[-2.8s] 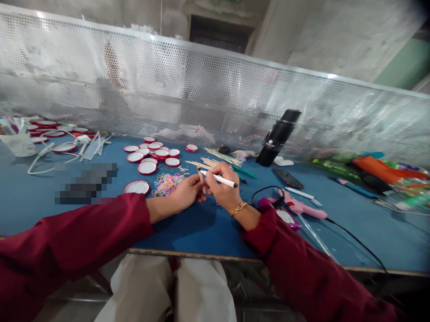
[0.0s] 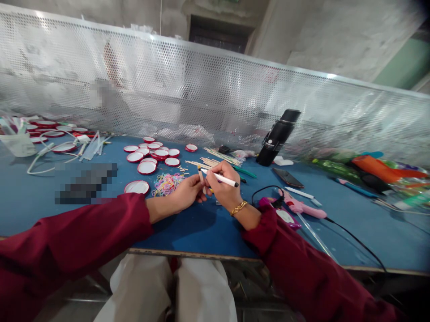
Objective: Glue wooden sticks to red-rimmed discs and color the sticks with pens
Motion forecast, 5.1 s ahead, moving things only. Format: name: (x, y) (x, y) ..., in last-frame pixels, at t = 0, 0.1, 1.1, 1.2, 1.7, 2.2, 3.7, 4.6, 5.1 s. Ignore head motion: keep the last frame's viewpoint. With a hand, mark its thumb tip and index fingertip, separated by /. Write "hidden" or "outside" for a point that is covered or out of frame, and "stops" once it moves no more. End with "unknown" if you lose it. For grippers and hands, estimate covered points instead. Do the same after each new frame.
wooden stick with yellow tip: (202, 178) (202, 178) (202, 178) (202, 178) (201, 178) (201, 178) (198, 175) (192, 169) (187, 166)
white marker with black cap: (221, 178) (220, 178) (220, 178) (220, 178) (222, 178) (222, 178) (214, 183) (220, 173) (233, 165)
left hand: (208, 181)/(209, 187) (208, 181)/(209, 187) (209, 181)/(209, 188) (209, 181)/(209, 188) (208, 181)/(209, 187) (209, 181)/(209, 186) (203, 178)/(206, 182) (203, 173)/(201, 181) (199, 169)/(198, 176)
right hand: (209, 172)/(212, 175) (209, 172)/(211, 176) (210, 172)/(212, 176) (209, 172)/(211, 176) (210, 172)/(213, 174) (210, 171)/(213, 175) (213, 185)/(208, 179) (207, 179)/(208, 170) (228, 159)/(218, 157)

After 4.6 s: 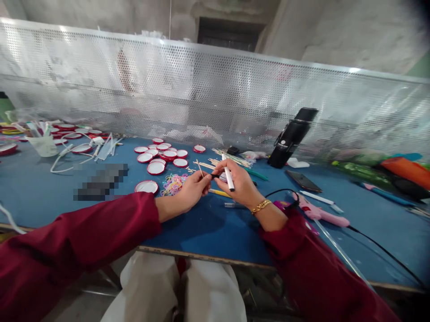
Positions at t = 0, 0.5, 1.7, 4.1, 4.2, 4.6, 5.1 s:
white marker with black cap: (228, 174) (243, 166) (231, 172) (227, 182) stops
right hand: (216, 180)/(216, 171) (238, 160)/(227, 159) (223, 168)/(227, 173) (152, 168)/(147, 170) (188, 155)/(181, 155) (233, 182)/(231, 183) (245, 207)/(238, 204)

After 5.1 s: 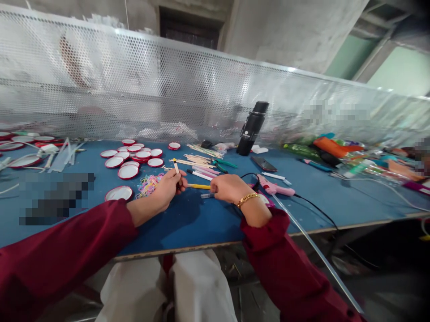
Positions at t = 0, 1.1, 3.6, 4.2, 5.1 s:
pink marker: (206, 172) (206, 172) (206, 172) (204, 173) (209, 160)
left hand: (181, 176)/(185, 176) (180, 175)/(184, 177) (181, 174)/(184, 175) (181, 175)/(185, 176) (188, 169)/(183, 176)

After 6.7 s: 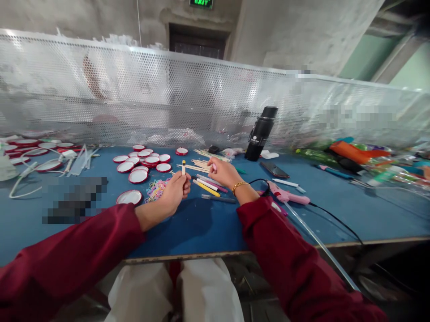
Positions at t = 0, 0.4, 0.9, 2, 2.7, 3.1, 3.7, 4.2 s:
pink marker: (212, 166) (222, 150) (209, 179) (207, 181) (207, 181) (205, 182) (208, 177) (204, 179)
left hand: (189, 175)/(190, 179) (191, 172)/(194, 180) (197, 175)/(195, 183) (197, 176)/(195, 186) (197, 176)/(195, 185) (197, 177)/(194, 187) (197, 176)/(196, 184) (197, 176)/(196, 183)
right hand: (210, 173)/(208, 165) (226, 146)/(216, 145) (199, 171)/(202, 171) (197, 174)/(201, 179) (198, 173)/(202, 179) (195, 174)/(199, 180) (196, 172)/(200, 171) (197, 173)/(197, 168)

